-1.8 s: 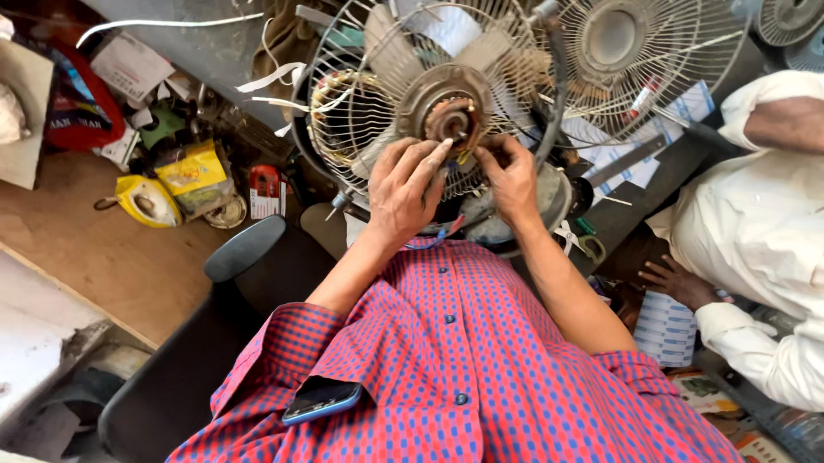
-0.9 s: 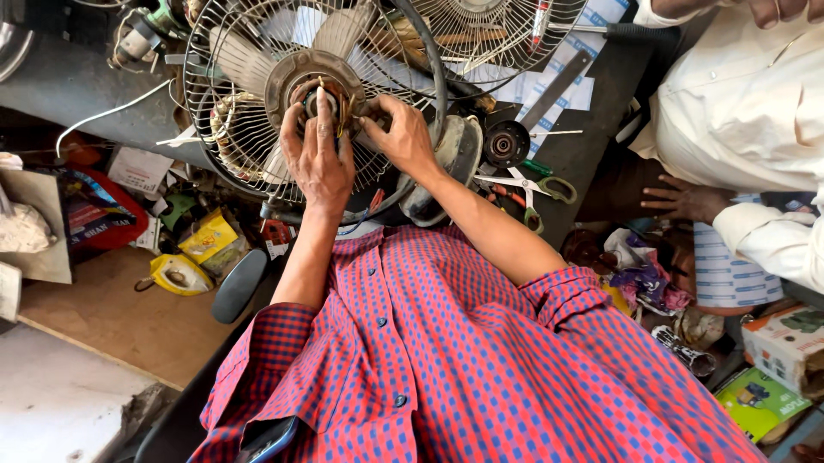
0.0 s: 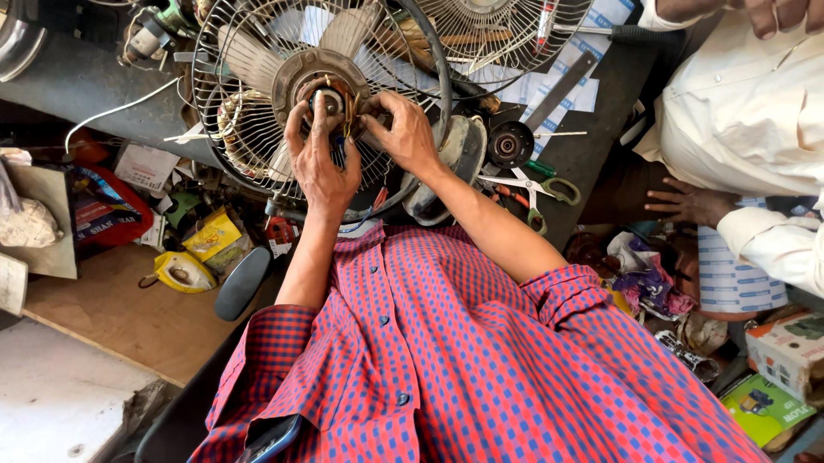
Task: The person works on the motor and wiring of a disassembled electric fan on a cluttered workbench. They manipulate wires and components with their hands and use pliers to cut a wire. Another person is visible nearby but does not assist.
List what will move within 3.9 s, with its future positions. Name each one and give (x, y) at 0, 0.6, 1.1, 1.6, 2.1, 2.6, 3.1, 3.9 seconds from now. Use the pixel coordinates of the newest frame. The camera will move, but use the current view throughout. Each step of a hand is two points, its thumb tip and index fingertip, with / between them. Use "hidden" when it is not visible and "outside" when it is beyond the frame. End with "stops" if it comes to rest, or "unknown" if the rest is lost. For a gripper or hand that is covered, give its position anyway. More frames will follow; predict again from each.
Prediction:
table fan with exposed motor: (321, 94) (322, 91) (309, 92) (314, 92) (324, 88) (329, 89) (311, 92) (290, 86)
left hand: (347, 141)/(316, 93) (340, 136)/(317, 95) (315, 160)/(298, 124) (307, 168)/(300, 144) (307, 162)/(297, 135) (309, 162)/(300, 132) (325, 166)/(319, 145) (358, 182)/(327, 139)
right hand: (364, 119)/(370, 110) (363, 112)/(366, 109) (361, 115)/(360, 106) (367, 110)/(365, 102) (381, 104)/(379, 99) (386, 110)/(385, 105) (398, 87)/(400, 83) (326, 100)/(310, 95)

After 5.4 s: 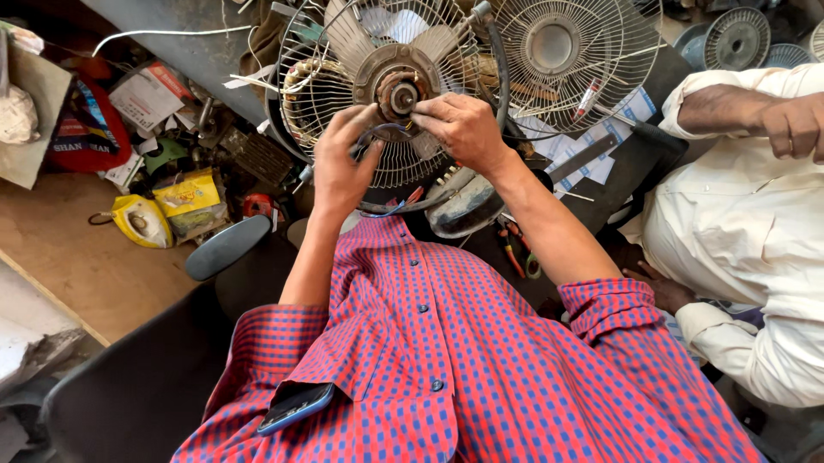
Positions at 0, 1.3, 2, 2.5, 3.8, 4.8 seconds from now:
table fan with exposed motor: (398, 87) (397, 103) (404, 108) (406, 103) (396, 94) (392, 91)
left hand: (378, 145)/(371, 106) (410, 137)/(427, 154) (418, 135)/(435, 154) (419, 129)/(437, 147) (411, 125)/(426, 144) (416, 153)/(419, 143)
right hand: (429, 124)/(415, 116) (427, 132)/(413, 118) (443, 119)/(444, 113) (434, 116)/(435, 104) (432, 104)/(423, 102) (424, 109)/(417, 101)

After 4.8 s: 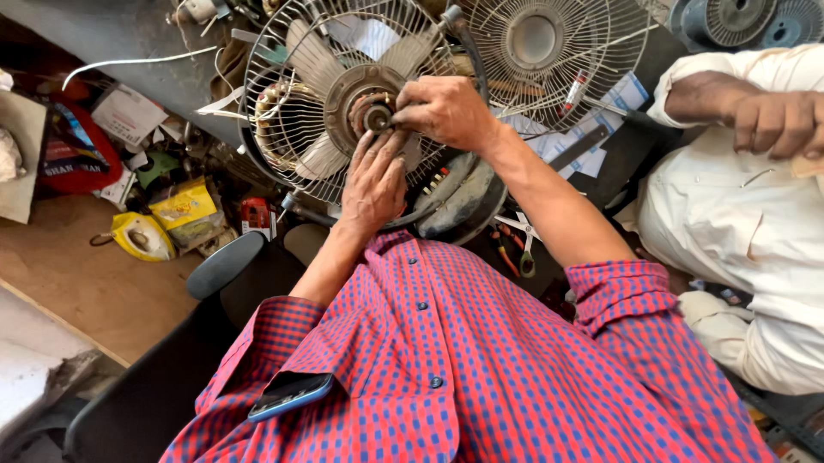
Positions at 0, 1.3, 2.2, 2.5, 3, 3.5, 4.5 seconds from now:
left hand: (400, 169)/(402, 159) (400, 172)/(402, 157) (401, 169)/(402, 154) (410, 164)/(406, 119) (395, 197)/(384, 143) (386, 191)/(368, 147) (370, 177)/(363, 150)
right hand: (402, 125)/(394, 118) (405, 121)/(408, 113) (408, 120)/(410, 115) (419, 152)/(421, 147) (407, 198)/(405, 191) (398, 207)/(400, 195) (417, 167)/(415, 155)

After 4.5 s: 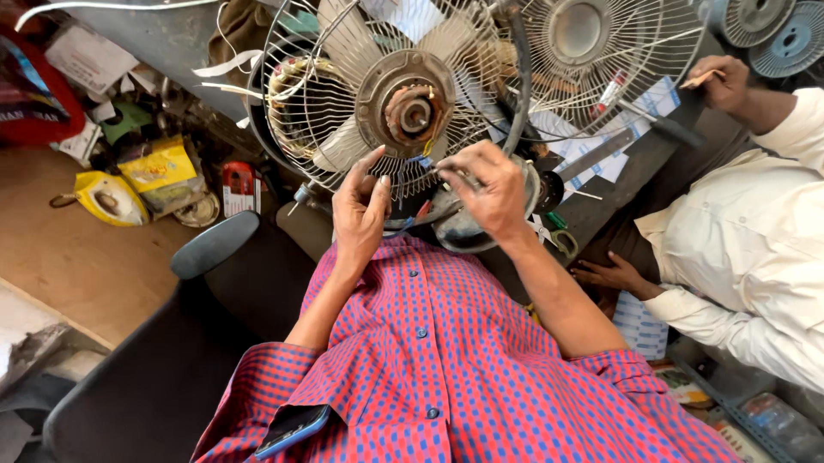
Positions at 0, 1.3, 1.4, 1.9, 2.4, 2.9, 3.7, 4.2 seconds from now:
table fan with exposed motor: (407, 105) (411, 110) (412, 110) (411, 107) (412, 102) (412, 98) (421, 85) (421, 85)
left hand: (387, 177)/(382, 146) (407, 173)/(398, 179) (408, 173)/(399, 179) (398, 174)/(391, 182) (383, 179)/(379, 179) (359, 175)/(310, 134) (435, 217)/(421, 160) (437, 235)/(426, 178)
right hand: (442, 174)/(443, 162) (436, 148)/(442, 138) (435, 146)/(442, 137) (428, 143)/(439, 130) (439, 133)/(443, 117) (429, 126)/(432, 113) (443, 205)/(441, 198) (443, 213)/(441, 204)

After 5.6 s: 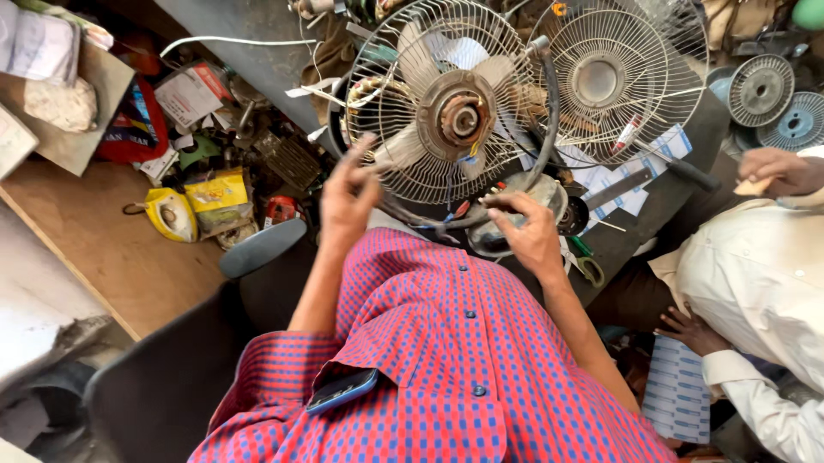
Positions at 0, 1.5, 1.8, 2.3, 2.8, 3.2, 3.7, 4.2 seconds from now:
white insulation strip: (313, 89) (269, 57) (323, 114) (380, 206) (434, 221) (444, 245) (583, 237) (599, 238)
thin white wire sleeve: hidden (272, 26) (326, 90) (355, 173) (394, 217) (402, 231) (370, 206) (462, 228)
left hand: (377, 177)/(366, 132) (257, 39)/(271, 36) (304, 107)/(318, 104) (357, 202)/(372, 197) (412, 224)/(415, 213) (402, 227)/(390, 237) (360, 199)/(359, 205) (454, 215)/(444, 224)
right hand: (492, 213)/(489, 201) (476, 133)/(476, 121) (395, 162)/(395, 123) (403, 204)/(395, 200) (451, 232)/(453, 198) (473, 259)/(483, 238) (619, 262)/(627, 256) (506, 223)/(478, 225)

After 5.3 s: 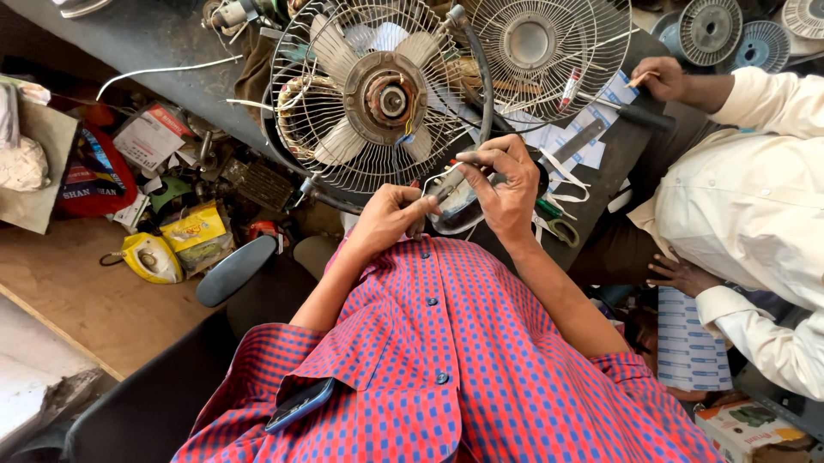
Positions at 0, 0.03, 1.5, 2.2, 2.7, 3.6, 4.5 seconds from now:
table fan with exposed motor: (386, 98) (386, 98) (386, 98) (404, 96) stops
thin white wire sleeve: (438, 176) (437, 176) (454, 116) (429, 103) (425, 112) (422, 94) (424, 107)
left hand: (433, 194)/(437, 215) (431, 193)/(435, 215) (421, 176)/(401, 189) (417, 155)/(399, 169) (417, 150)/(401, 164) (421, 150)/(402, 168) (419, 146)/(401, 159)
right hand: (457, 166)/(461, 154) (457, 167)/(461, 155) (470, 120)/(468, 108) (445, 111)/(440, 96) (438, 121)/(435, 105) (439, 103)/(431, 84) (443, 122)/(431, 104)

